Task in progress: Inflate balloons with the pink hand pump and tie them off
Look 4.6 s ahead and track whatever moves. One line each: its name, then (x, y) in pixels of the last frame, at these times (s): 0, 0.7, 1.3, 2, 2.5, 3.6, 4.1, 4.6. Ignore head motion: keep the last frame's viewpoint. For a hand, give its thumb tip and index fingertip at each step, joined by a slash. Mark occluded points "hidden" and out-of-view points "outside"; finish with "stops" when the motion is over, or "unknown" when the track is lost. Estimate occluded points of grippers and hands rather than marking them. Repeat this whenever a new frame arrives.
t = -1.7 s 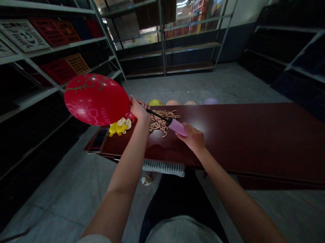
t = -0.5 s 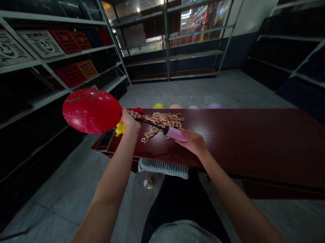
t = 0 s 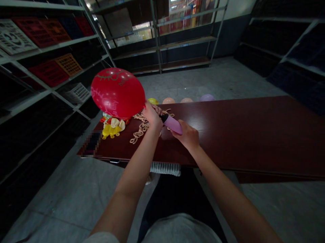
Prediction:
red Hello Kitty balloon: (118, 93) (84, 126) (74, 109) (95, 114) (32, 124) hidden (35, 117) (113, 84)
pink hand pump: (170, 122) (160, 133) (166, 126) (160, 130) (159, 131) (160, 131) (162, 129) (170, 120)
left hand: (141, 96)/(150, 107) (120, 118)/(125, 125) (114, 98)/(124, 109) (129, 113)/(133, 121) (95, 107)/(105, 117) unknown
right hand: (173, 129)/(177, 121) (166, 138)/(169, 128) (170, 132)/(174, 125) (166, 136)/(170, 128) (166, 137)/(169, 128) (166, 137)/(169, 128) (167, 134)/(171, 126) (171, 127)/(177, 123)

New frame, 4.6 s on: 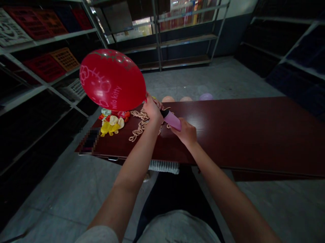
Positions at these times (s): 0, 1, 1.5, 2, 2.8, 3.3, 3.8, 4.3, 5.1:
red Hello Kitty balloon: (113, 80) (2, 114) (88, 66) (102, 92) (41, 97) (115, 83) (95, 117) (32, 108) (98, 85)
pink hand pump: (170, 119) (159, 128) (169, 119) (165, 124) (163, 126) (169, 122) (161, 127) (160, 128) (165, 123)
left hand: (144, 89)/(152, 101) (89, 99)/(101, 110) (132, 82)/(141, 94) (141, 104)/(143, 111) (92, 87)/(108, 102) (144, 93)/(151, 107) (126, 107)/(131, 116) (91, 98)/(104, 110) (140, 100)/(144, 112)
right hand: (171, 125)/(177, 121) (165, 134)/(167, 124) (170, 126)/(177, 122) (168, 130)/(173, 124) (169, 132)/(171, 127) (171, 127)/(175, 124) (166, 133)/(168, 126) (167, 132)/(170, 125) (167, 130)/(172, 122)

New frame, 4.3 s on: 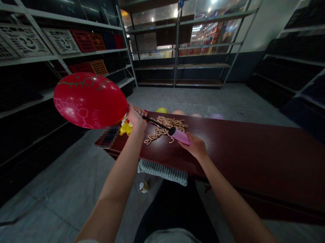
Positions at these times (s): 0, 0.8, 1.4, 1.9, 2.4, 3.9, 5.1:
red Hello Kitty balloon: (90, 100) (135, 91) (89, 115) (108, 93) (130, 100) (152, 74) (85, 94)
pink hand pump: (177, 134) (180, 132) (173, 135) (181, 130) (181, 131) (185, 128) (180, 131)
left hand: (128, 100)/(135, 111) (163, 108)/(164, 118) (130, 112)/(136, 120) (142, 96)/(148, 105) (161, 108)/(165, 118) (170, 99)/(173, 109) (133, 91)/(140, 102)
right hand: (181, 141)/(184, 135) (180, 138)/(186, 133) (177, 143)/(181, 135) (182, 137)/(188, 133) (181, 137)/(187, 133) (184, 133)/(190, 133) (180, 138)/(186, 134)

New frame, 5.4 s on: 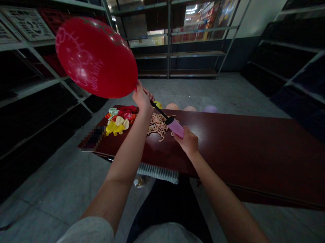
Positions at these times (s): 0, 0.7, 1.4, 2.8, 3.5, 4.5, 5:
red Hello Kitty balloon: (96, 57) (96, 89) (42, 39) outside (137, 56) (48, 65) (131, 69)
pink hand pump: (174, 126) (169, 130) (172, 127) (169, 132) (176, 124) (167, 131) (175, 126)
left hand: (137, 79)/(143, 92) (139, 96)/(145, 109) (123, 69)/(132, 84) (114, 71)/(120, 91) (166, 91)/(164, 101) (120, 78)/(126, 93) (158, 90)/(162, 104)

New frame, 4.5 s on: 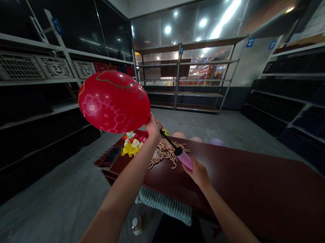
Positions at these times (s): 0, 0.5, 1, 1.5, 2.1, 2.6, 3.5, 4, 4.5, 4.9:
red Hello Kitty balloon: (114, 101) (159, 106) (140, 114) (114, 107) (150, 113) (135, 113) (144, 121) (151, 111) (122, 120) (122, 105)
pink hand pump: (182, 157) (188, 153) (180, 155) (173, 159) (180, 157) (174, 160) (176, 157) (175, 156) (170, 160) (173, 158)
left hand: (151, 111)/(154, 121) (176, 122)/(178, 133) (163, 127)/(161, 132) (141, 117)/(142, 123) (168, 127)/(170, 136) (157, 132)/(157, 138) (162, 131)/(163, 137) (164, 134)/(163, 138) (144, 125)/(143, 129) (145, 119)/(147, 126)
right hand: (184, 164)/(187, 159) (187, 161)/(191, 159) (183, 164)/(187, 158) (176, 170)/(179, 161) (180, 167)/(185, 160) (178, 169)/(181, 161) (179, 168)/(183, 161) (178, 167)/(181, 160) (176, 171)/(179, 161) (178, 169)/(181, 161)

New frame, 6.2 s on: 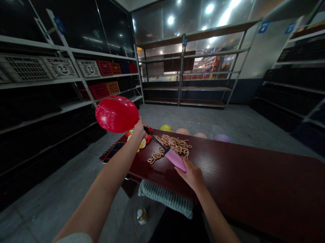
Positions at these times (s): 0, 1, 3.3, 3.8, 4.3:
red Hello Kitty balloon: (117, 113) (138, 120) (117, 110) (122, 113) (128, 116)
pink hand pump: (172, 155) (175, 155) (174, 156) (180, 153) (173, 155)
left hand: (140, 114)/(141, 123) (161, 128)/(160, 137) (145, 119)/(143, 124) unknown
right hand: (177, 166)/(179, 156) (180, 165)/(182, 157) (179, 167)/(179, 158) (183, 162)/(185, 155) (179, 165)/(181, 157)

